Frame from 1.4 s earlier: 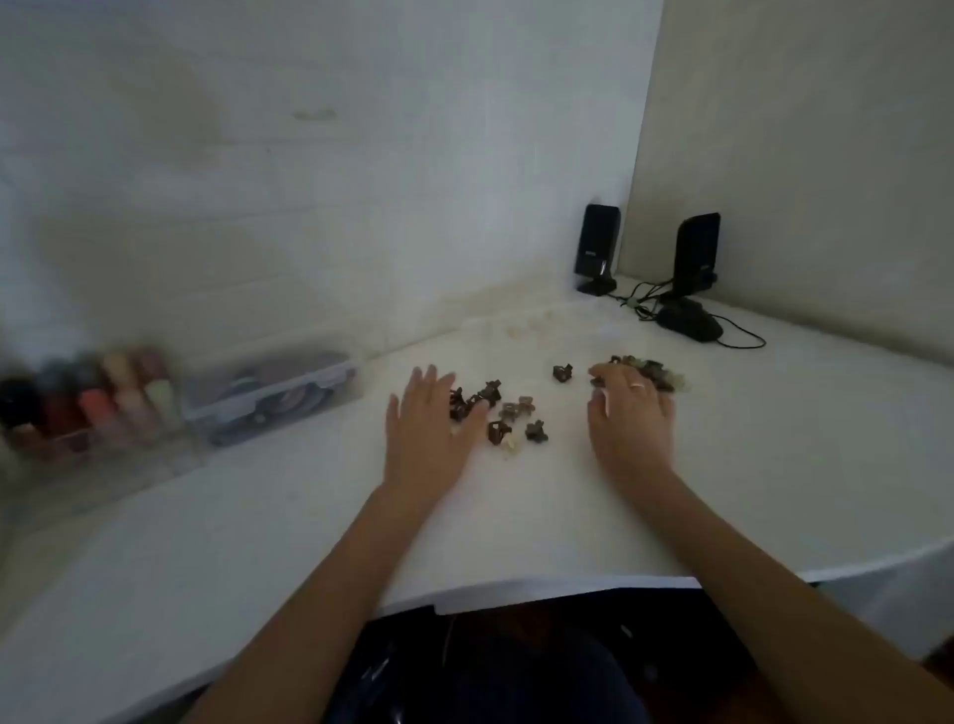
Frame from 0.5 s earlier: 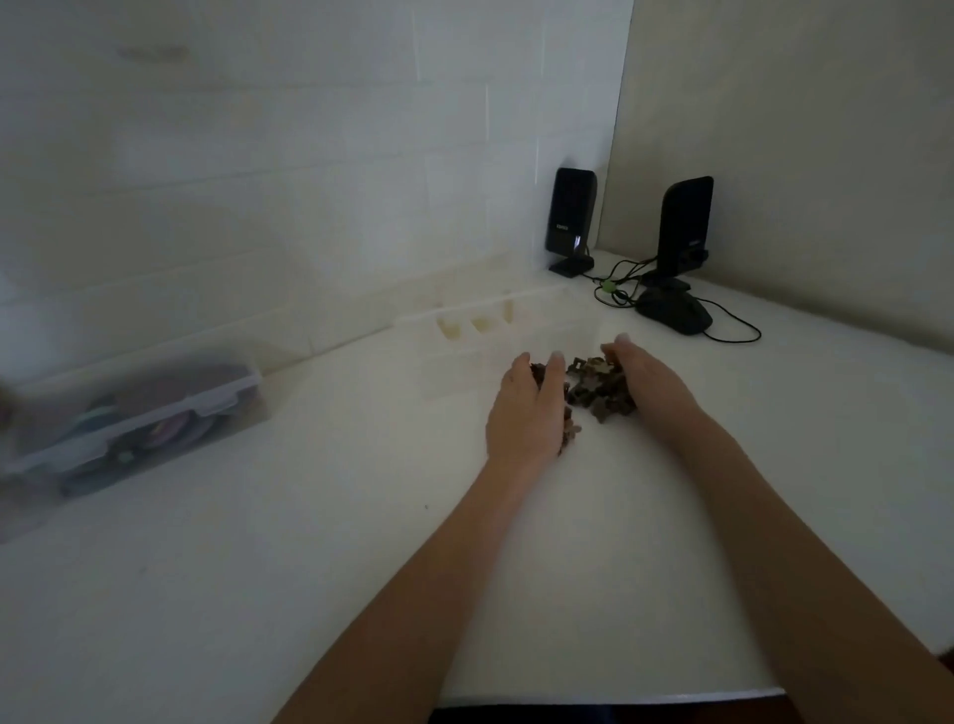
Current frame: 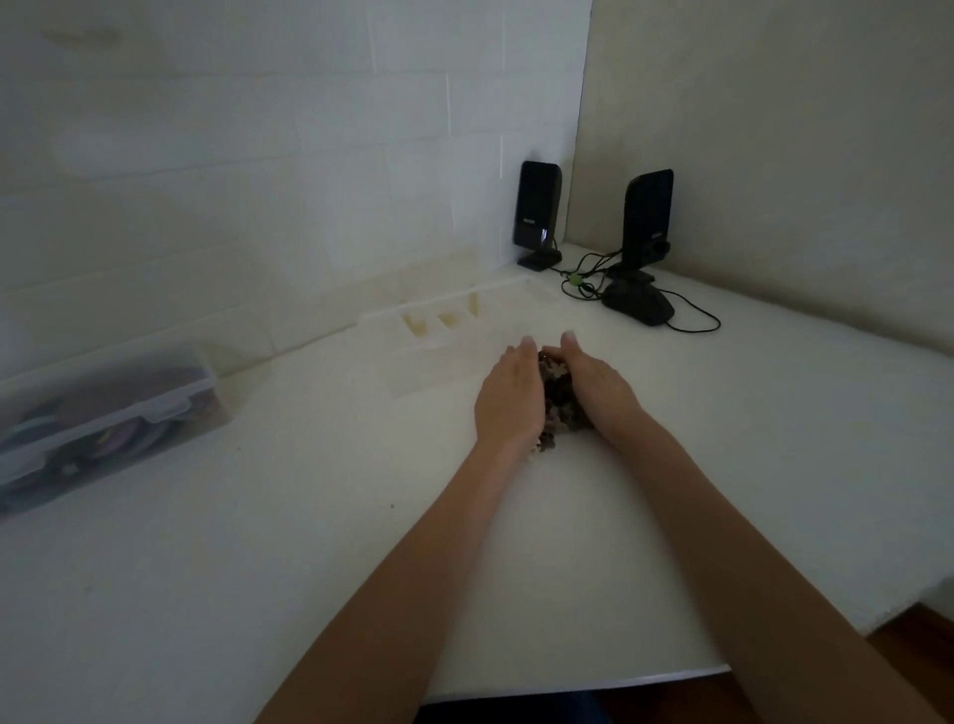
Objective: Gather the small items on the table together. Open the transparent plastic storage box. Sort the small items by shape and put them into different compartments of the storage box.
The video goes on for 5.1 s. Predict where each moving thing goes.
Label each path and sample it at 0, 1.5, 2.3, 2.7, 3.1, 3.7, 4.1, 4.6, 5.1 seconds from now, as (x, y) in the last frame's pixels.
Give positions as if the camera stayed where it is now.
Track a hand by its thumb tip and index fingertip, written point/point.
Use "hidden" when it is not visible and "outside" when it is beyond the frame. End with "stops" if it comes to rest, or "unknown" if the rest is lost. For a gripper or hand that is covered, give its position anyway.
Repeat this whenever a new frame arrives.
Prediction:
clear plastic compartment box with yellow handle: (459, 334) (459, 334) (459, 334) (410, 370) (409, 346) (406, 345) (410, 331) (405, 343) (397, 344)
pile of small hair clips: (559, 397) (581, 473) (456, 495) stops
brown rectangular hair clip: hidden hidden hidden hidden hidden (304, 419) (134, 405) (130, 449) (130, 449)
left hand: (524, 337)/(527, 344) (545, 410)/(521, 386) (316, 347)/(335, 364) (309, 355)/(323, 365) (306, 364)/(301, 338) (286, 338)/(312, 339) (290, 339)/(324, 336) (283, 337)/(311, 337) (275, 338)/(299, 343)
right hand: (564, 330)/(539, 351) (583, 361)/(546, 371) (433, 364)/(424, 342) (417, 411)/(377, 386) (498, 397)/(480, 379) (441, 408)/(429, 379) (330, 396)/(314, 370) (443, 383)/(432, 373) (495, 406)/(498, 382)

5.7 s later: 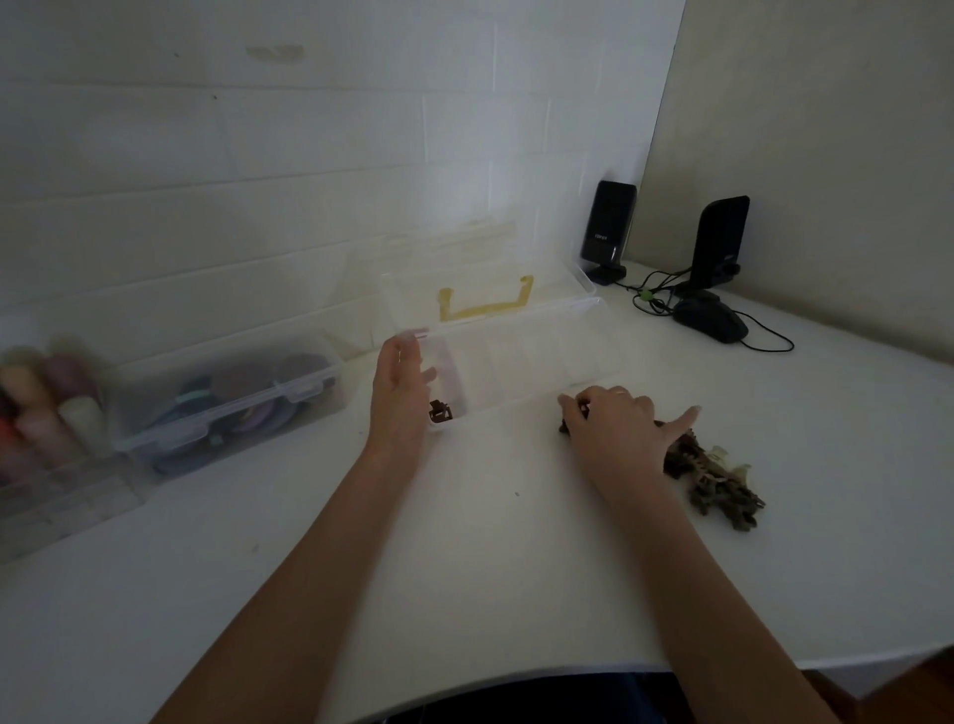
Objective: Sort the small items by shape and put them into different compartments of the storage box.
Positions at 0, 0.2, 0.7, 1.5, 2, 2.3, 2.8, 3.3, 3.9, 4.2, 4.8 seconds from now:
gray-brown rectangular hair clip: hidden (580, 404) (500, 379) (424, 389) stops
dark openwork hair clip: hidden hidden hidden (570, 425) (543, 395) (534, 384) (460, 406) stops
brown star hair clip: hidden hidden hidden hidden (545, 434) (545, 434) (547, 432) (549, 429) (530, 395) (530, 394) (500, 399)
left hand: (410, 332)/(436, 336) (410, 334)/(433, 338) (412, 333)/(437, 338) (392, 327)/(413, 333) (401, 330)/(426, 334) (409, 330)/(435, 336) (423, 333)/(450, 340) (391, 328)/(419, 335) (395, 331)/(419, 337) (407, 334)/(433, 339) (400, 331)/(428, 337)
right hand: (574, 392)/(580, 416) (563, 397)/(574, 404) (485, 387)/(506, 383) (562, 417)/(559, 406) (541, 402)/(546, 387) (537, 390)/(529, 362) (509, 398)/(496, 363) (546, 423)/(535, 422) (521, 399)/(523, 384) (521, 397)/(521, 382) (581, 386)/(567, 373)

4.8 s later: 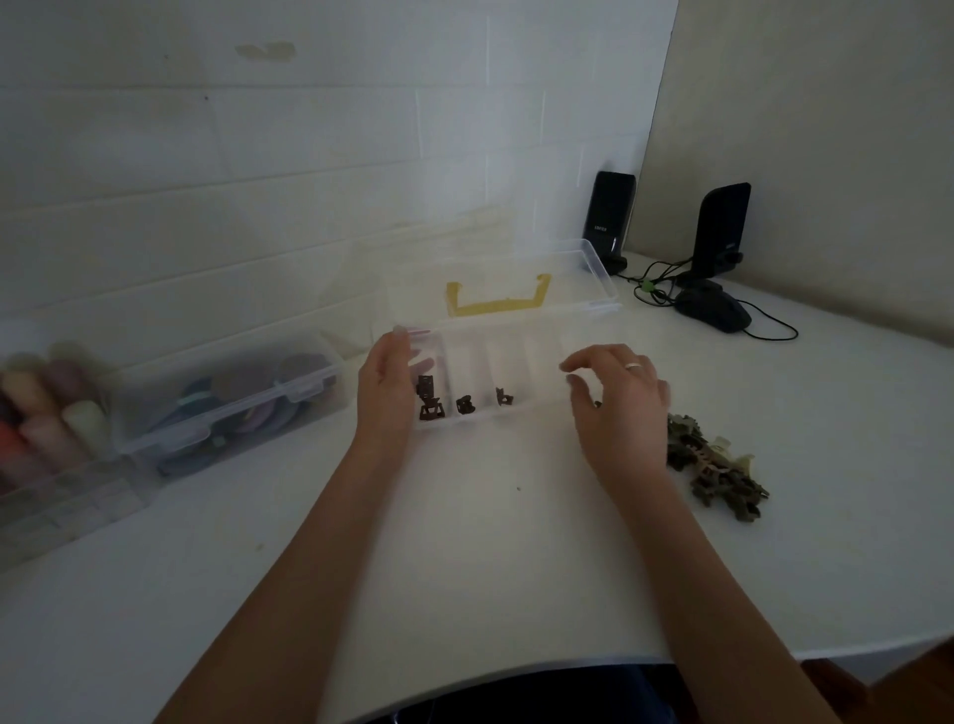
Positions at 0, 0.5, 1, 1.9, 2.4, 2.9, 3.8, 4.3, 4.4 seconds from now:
clear plastic compartment box with yellow handle: (507, 343) (495, 340) (492, 340) (496, 339) (513, 337) (506, 340) (485, 338) stops
brown flower hair clip: hidden hidden (586, 410) (521, 378) (518, 369) (556, 361) (514, 387) stops
left hand: (399, 328)/(426, 333) (384, 327)/(405, 331) (386, 325)/(404, 332) (394, 327)/(421, 333) (408, 334)/(439, 336) (396, 331)/(427, 334) (375, 325)/(395, 332) stops
right hand: (581, 379)/(567, 367) (618, 400)/(614, 388) (583, 397)/(576, 403) (521, 391)/(518, 378) (524, 381)/(518, 374) (560, 372)/(559, 365) (561, 412)/(570, 405) (532, 410)/(552, 389) (528, 402)/(556, 391)

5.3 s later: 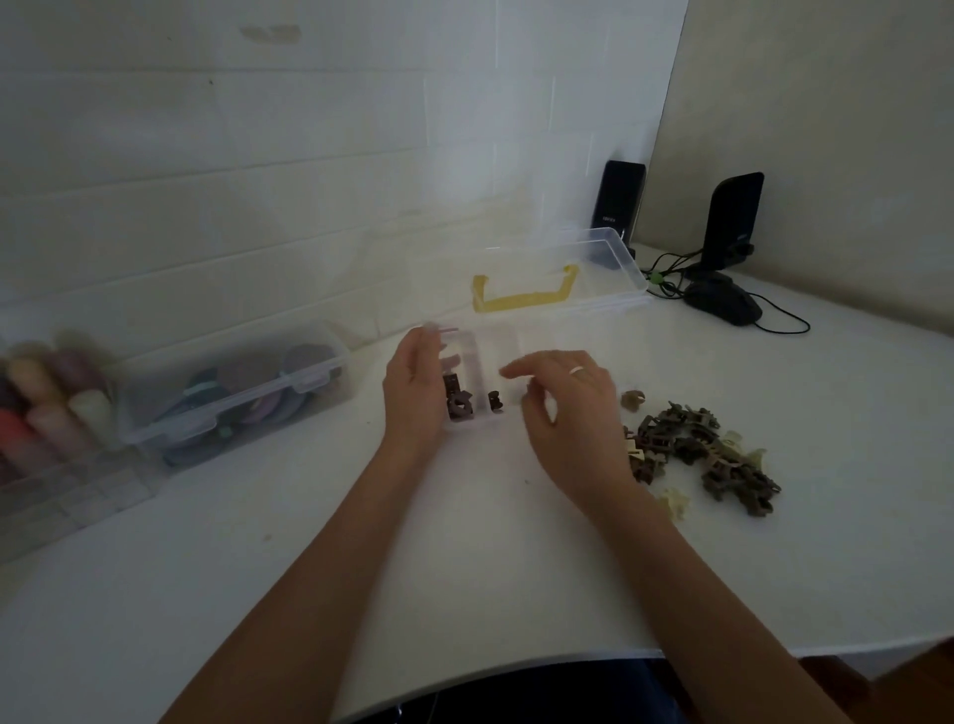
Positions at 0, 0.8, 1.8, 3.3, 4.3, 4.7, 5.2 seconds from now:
clear plastic compartment box with yellow handle: (531, 331) (527, 342) (496, 337) (511, 342) (500, 341) (480, 335) (493, 334)
pile of small hair clips: (696, 454) (696, 454) (696, 454) (674, 448) (607, 455) (588, 465) (583, 464)
brown openwork hair clip: hidden (607, 454) (466, 381) stops
tan flower hair clip: (632, 400) (632, 400) (632, 400) (632, 400) (632, 400) (632, 400) (569, 394)
left hand: (426, 325)/(456, 332) (421, 333)/(437, 331) (390, 343)/(411, 342) (393, 337)/(416, 337) (390, 341)/(423, 347) (376, 330)/(395, 333) (385, 332)/(399, 331)
right hand: (534, 386)/(504, 371) (587, 443)/(580, 416) (532, 368)/(503, 359) (699, 348)/(684, 377) (637, 413)/(623, 390) (576, 403)/(585, 377) (529, 414)/(531, 401)

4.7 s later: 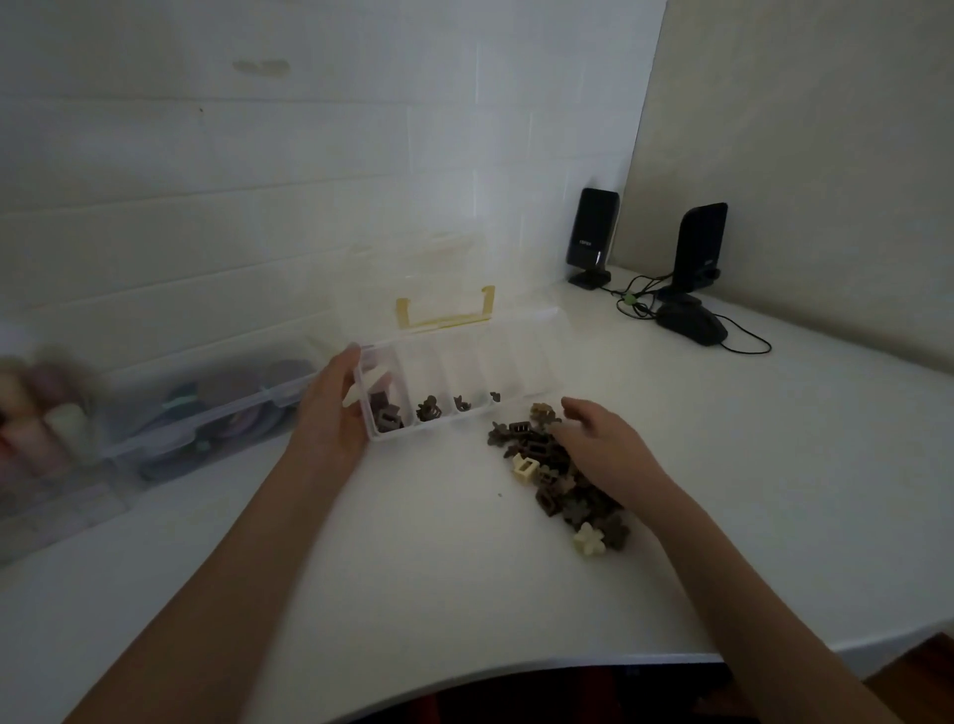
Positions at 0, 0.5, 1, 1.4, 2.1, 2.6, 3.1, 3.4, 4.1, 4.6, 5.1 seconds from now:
clear plastic compartment box with yellow handle: (459, 352) (471, 352) (475, 348) (471, 352) (468, 353) (473, 351) (471, 350) (469, 351) (478, 355) stops
tan flower hair clip: (543, 413) (520, 413) (487, 413) (530, 362) (495, 377) stops
gray flower hair clip: (499, 436) (499, 436) (499, 436) (499, 436) (499, 436) (475, 418) (471, 404) (508, 371) (504, 401) stops
dark brown rectangular hair clip: hidden hidden hidden hidden hidden hidden hidden hidden hidden (500, 447) (491, 424)
left hand: (358, 347)/(376, 350) (366, 349)/(381, 347) (395, 365)/(398, 351) (371, 367)/(387, 348) (369, 366)/(385, 350) (396, 366)/(396, 348) (384, 371)/(392, 348) stops
right hand: (549, 419)/(559, 393) (504, 430)/(506, 417) (486, 419)/(475, 418) (538, 371)/(528, 358) (508, 401)/(506, 398) (471, 429)/(465, 412) (480, 415)/(478, 415) (508, 384)/(510, 381) (522, 383)/(512, 366) (504, 452)/(480, 447) (480, 448)/(485, 441)

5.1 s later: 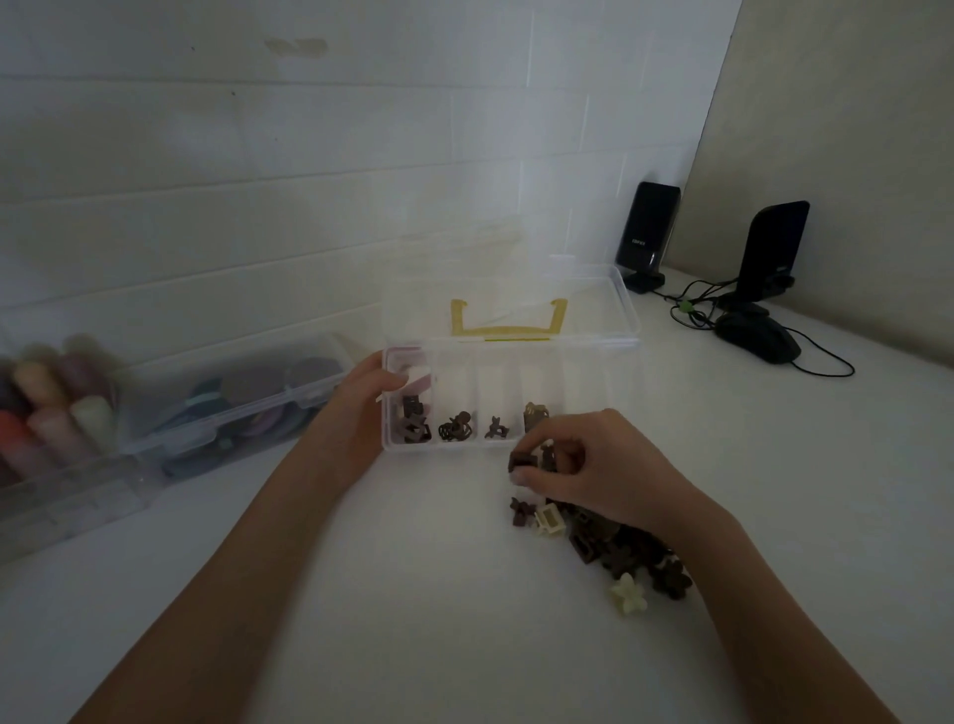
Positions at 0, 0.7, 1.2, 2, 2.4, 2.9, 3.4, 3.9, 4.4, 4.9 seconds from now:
clear plastic compartment box with yellow handle: (511, 366) (508, 367) (546, 355) (509, 363) (509, 361) (518, 351) (519, 335) (516, 356) (518, 357) (527, 357)
dark brown rectangular hair clip: (523, 463) (586, 372) (466, 399) (404, 407) stops
cream rectangular hair clip: (550, 519) (550, 519) (550, 519) (548, 514) (529, 497) (503, 403) (430, 406) stops
reddish-brown star hair clip: (522, 512) (522, 512) (522, 512) (522, 512) (522, 512) (522, 512) (522, 512) (522, 512) (509, 459) (513, 426)
left hand: (407, 384)/(425, 354) (408, 389)/(428, 356) (447, 380)/(459, 363) (407, 375)/(416, 353) (416, 361)/(413, 347) (426, 374)/(423, 339) (420, 371)/(423, 339) (420, 371)/(421, 338) (419, 377)/(421, 338) (423, 393)/(426, 342)
right hand: (509, 474)/(516, 465) (579, 379)/(578, 357) (470, 409)/(461, 377) (522, 551)/(536, 500) (505, 523)/(524, 486) (494, 415)/(488, 384) (448, 377)/(445, 376) (497, 510)/(479, 469) (514, 463)/(501, 453) (539, 410)/(545, 394)

